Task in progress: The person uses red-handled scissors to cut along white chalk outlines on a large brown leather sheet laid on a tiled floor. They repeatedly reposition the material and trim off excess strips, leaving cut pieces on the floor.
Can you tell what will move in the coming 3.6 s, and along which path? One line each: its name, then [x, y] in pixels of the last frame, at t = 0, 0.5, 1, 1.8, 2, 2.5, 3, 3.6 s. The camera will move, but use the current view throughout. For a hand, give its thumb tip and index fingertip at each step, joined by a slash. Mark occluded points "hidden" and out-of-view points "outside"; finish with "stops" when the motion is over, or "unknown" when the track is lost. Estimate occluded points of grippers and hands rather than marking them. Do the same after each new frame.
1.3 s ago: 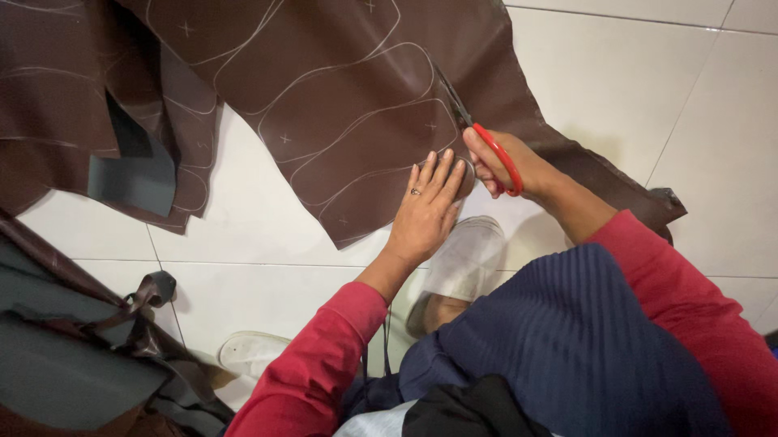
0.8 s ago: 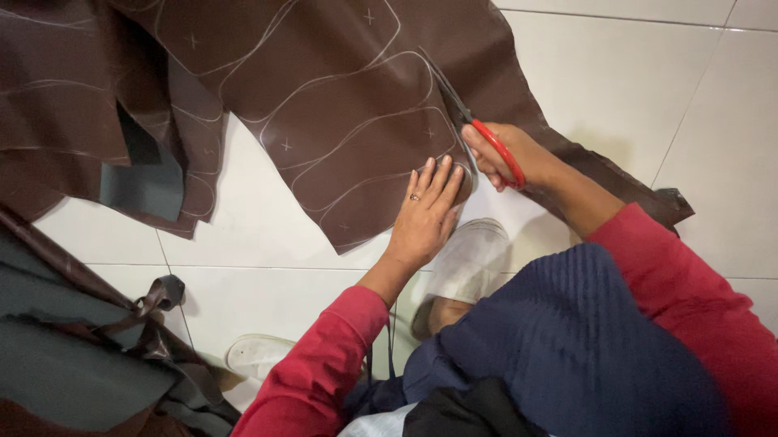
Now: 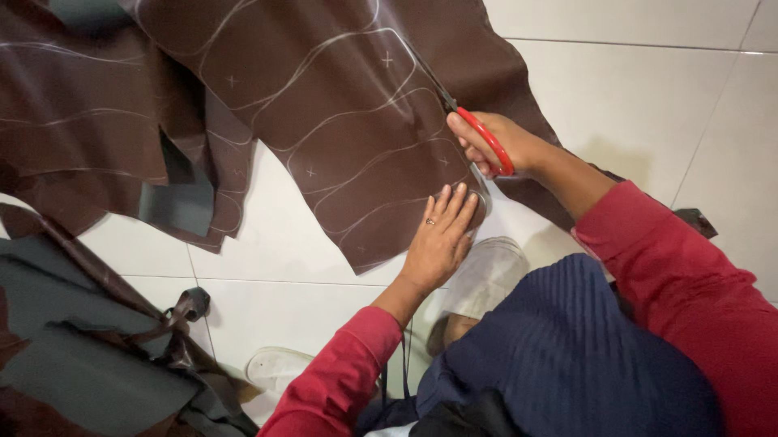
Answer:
red-handled scissors: [458, 109] [450, 93] [446, 72] [433, 57] [429, 57] [422, 46] [421, 34] [420, 35]
large brown leather sheet with chalk outlines: [353, 109] [350, 107] [344, 99] [337, 104] [335, 104] [334, 106] [337, 114] [342, 124]
left hand: [469, 238]/[473, 197] [472, 243]/[476, 203] [472, 245]/[476, 205] [466, 250]/[470, 214] [464, 252]/[468, 214] [466, 260]/[472, 223] [470, 270]/[480, 235] [447, 245]/[451, 229]
right hand: [453, 116]/[468, 145] [444, 100]/[459, 130] [437, 77]/[450, 111] [424, 60]/[441, 99] [418, 59]/[437, 99] [411, 48]/[429, 88] [407, 37]/[427, 77] [409, 36]/[429, 77]

